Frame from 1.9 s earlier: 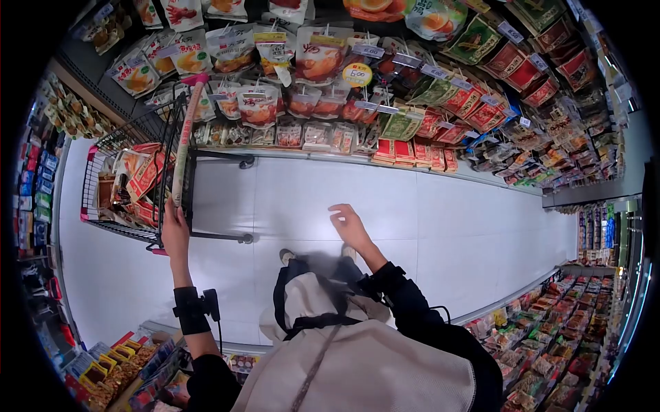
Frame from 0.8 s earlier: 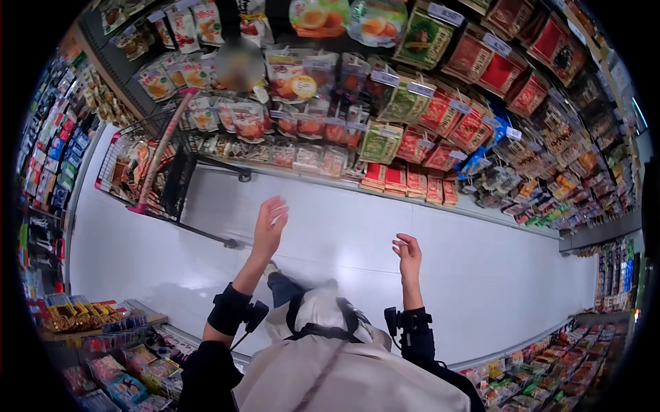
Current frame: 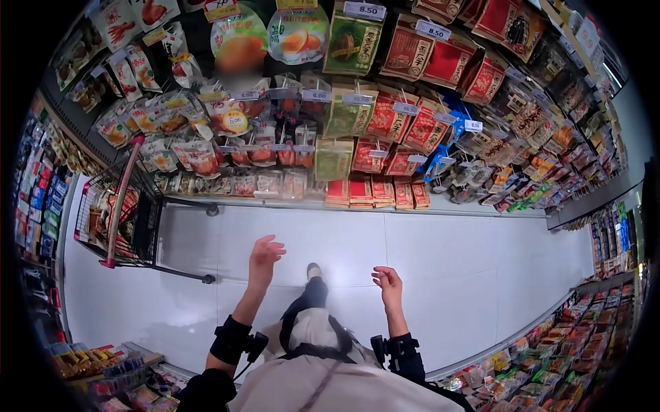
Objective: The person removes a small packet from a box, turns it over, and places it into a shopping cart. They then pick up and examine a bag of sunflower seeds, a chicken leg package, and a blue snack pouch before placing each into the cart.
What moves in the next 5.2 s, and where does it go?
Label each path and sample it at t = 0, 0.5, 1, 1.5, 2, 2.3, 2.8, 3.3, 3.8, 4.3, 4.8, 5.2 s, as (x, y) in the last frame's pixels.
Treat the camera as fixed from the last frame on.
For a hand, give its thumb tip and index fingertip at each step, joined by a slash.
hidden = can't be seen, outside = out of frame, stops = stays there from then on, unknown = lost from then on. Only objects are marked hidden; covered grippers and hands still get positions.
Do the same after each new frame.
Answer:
clear chicken leg package with white header: hidden hidden hidden hidden (288, 97) (286, 97) (277, 113) (271, 150) (270, 191) (194, 272) (120, 342) (85, 333)
left hand: (275, 249)/(274, 237) (319, 187)/(319, 178) (311, 163)/(309, 153) (281, 158)/(279, 151) (244, 153)/(244, 149) (227, 163)/(228, 160) (229, 164)/(229, 160) (232, 160)/(230, 154) (247, 180)/(243, 179) (186, 275)/(181, 272) (117, 346)/(115, 345) (82, 337)/(80, 335)
right hand: (381, 272)/(377, 269) (401, 218)/(396, 216) (393, 171)/(388, 171) (351, 142)/(349, 145) (298, 110)/(303, 101) (295, 103)/(297, 99) (290, 115)/(289, 115) (287, 147)/(286, 148) (295, 184)/(291, 185) (253, 242)/(247, 239) (141, 299)/(140, 298) (93, 284)/(92, 285)

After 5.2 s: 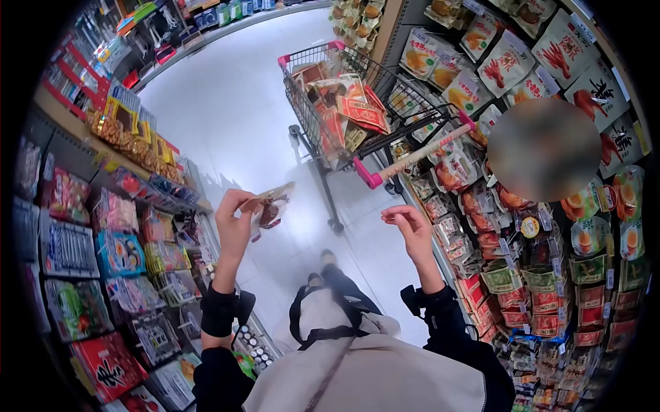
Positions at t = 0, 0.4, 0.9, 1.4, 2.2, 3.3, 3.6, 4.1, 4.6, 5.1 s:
black wire shopping cart with pink corners: (353, 111) (353, 111) (353, 111) (353, 111) (352, 109) (371, 143) (381, 158) (399, 170) (407, 176) (407, 164)
clear chicken leg package with white header: (268, 209) (300, 102) (357, 98) (359, 115) hidden hidden hidden hidden hidden hidden
left hand: (252, 204)/(253, 200) (289, 88)/(290, 85) (357, 88)/(359, 83) (363, 128)/(364, 126) (288, 76)/(292, 72) (304, 105)/(306, 106) (319, 112)/(321, 113) (338, 123)/(339, 123) (348, 126)/(349, 125) (338, 107)/(344, 102)
right hand: (397, 216)/(390, 212) (429, 152)/(422, 148) (434, 139)/(430, 136) (396, 126)/(392, 126) (389, 157)/(398, 149) (423, 228)/(436, 219) (433, 249)/(446, 241) (450, 274)/(460, 268) (457, 276)/(465, 274) (429, 200)/(446, 194)

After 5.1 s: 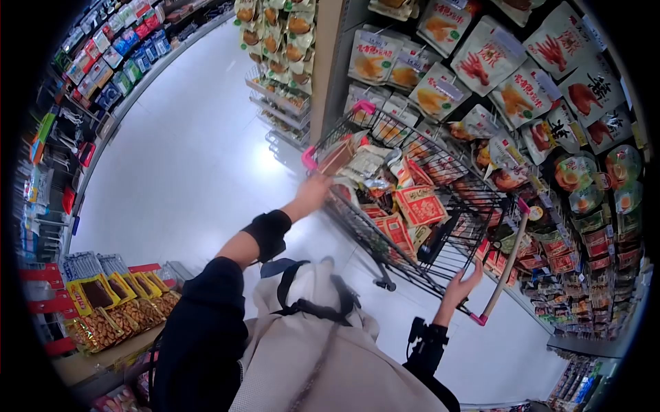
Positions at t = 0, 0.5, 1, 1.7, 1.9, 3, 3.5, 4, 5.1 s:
left hand: (326, 193)/(330, 183) (185, 195)/(187, 191) (170, 182)/(172, 180) (190, 100)/(193, 100) (200, 95)/(202, 96) (245, 123)/(250, 120) (268, 129)/(276, 124) (284, 126)/(286, 126) (244, 96)/(244, 96)
right hand: (463, 271)/(478, 262) (298, 195)/(300, 176) (251, 180)/(248, 169) (248, 101)/(250, 97) (248, 107)/(252, 104) (245, 144)/(250, 143) (256, 159)/(260, 156) (259, 166)/(263, 163) (250, 109)/(253, 108)

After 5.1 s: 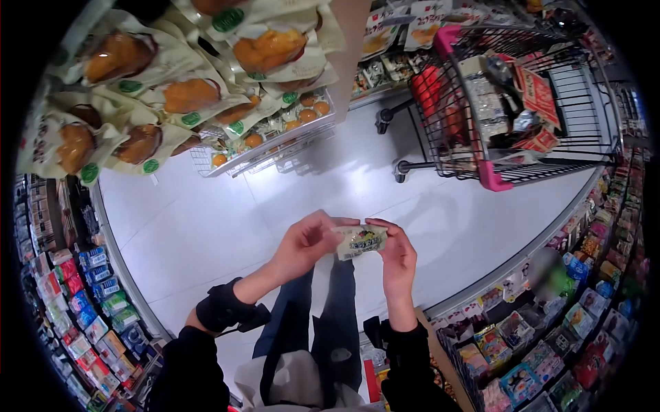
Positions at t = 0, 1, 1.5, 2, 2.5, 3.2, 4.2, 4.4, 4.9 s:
small pale green snack packet: (360, 241) outside outside (573, 348) (605, 200) (597, 164) (550, 141) (541, 117) hidden
right hand: (387, 234)/(376, 221) outside outside (569, 341)/(577, 335) (606, 214)/(608, 214) (599, 166)/(600, 162) (555, 137)/(552, 136) (544, 111)/(539, 107) (484, 114)/(485, 111)

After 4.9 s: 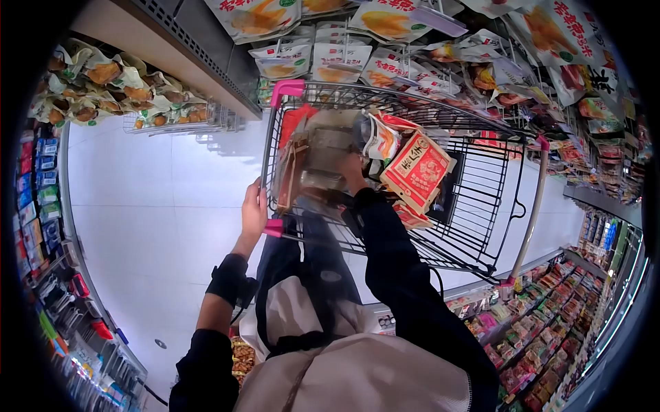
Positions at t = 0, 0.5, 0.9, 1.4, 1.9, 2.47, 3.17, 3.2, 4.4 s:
large clear and cream bag of sunflower seeds: (330, 152) (323, 152) (373, 161) (458, 227) (487, 297) (488, 287) (379, 284) (374, 291) (384, 269)
left hand: (263, 190)/(260, 179) (262, 190)/(260, 179) (262, 192)/(260, 179) (296, 225)/(293, 192) (400, 357)/(407, 302) (406, 350)/(419, 309) (368, 320)/(419, 340) (364, 320)/(413, 349) (345, 304)/(363, 280)
right hand: (330, 166)/(340, 163) (307, 158)/(332, 151) (366, 185)/(382, 170) (457, 284)/(462, 242) (458, 355)/(481, 302) (464, 337)/(483, 286) (502, 316)/(487, 290) (502, 315)/(487, 290) (492, 320)/(479, 290)

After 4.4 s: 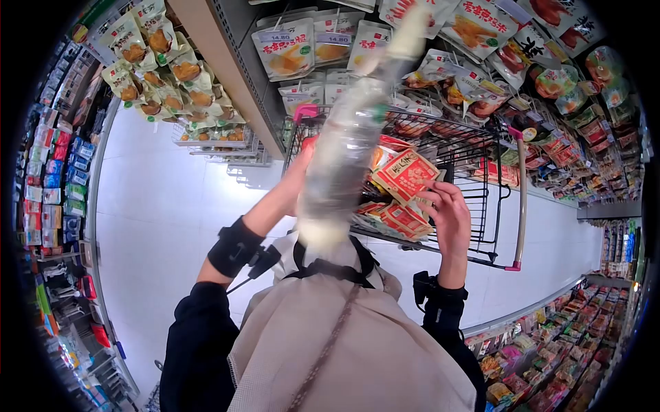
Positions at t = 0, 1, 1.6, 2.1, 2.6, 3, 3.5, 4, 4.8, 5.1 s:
large clear and cream bag of sunflower seeds: (349, 144) (371, 138) (283, 124) (270, 155) (252, 166) (266, 158) (270, 159) (269, 161) (320, 148) (338, 147)
blue snack pouch: hidden hidden hidden hidden hidden (376, 140) (419, 162) (407, 205) (419, 218) (419, 218)
left hand: (322, 151)/(337, 152) (332, 173)/(321, 149) (264, 155)/(254, 149) (254, 185)/(241, 177) (241, 195)/(228, 190) (251, 185)/(238, 179) (255, 186)/(241, 178) (255, 188)/(242, 180) (297, 174)/(283, 163) (315, 170)/(303, 157)
right hand: (457, 200)/(438, 183) (425, 204)/(412, 184) (431, 202)/(423, 196) (371, 165)/(372, 157) (356, 177)/(358, 176) (399, 153)/(403, 153) (440, 166)/(439, 161) (410, 196)/(410, 192) (329, 184)/(330, 166) (345, 172)/(351, 154)

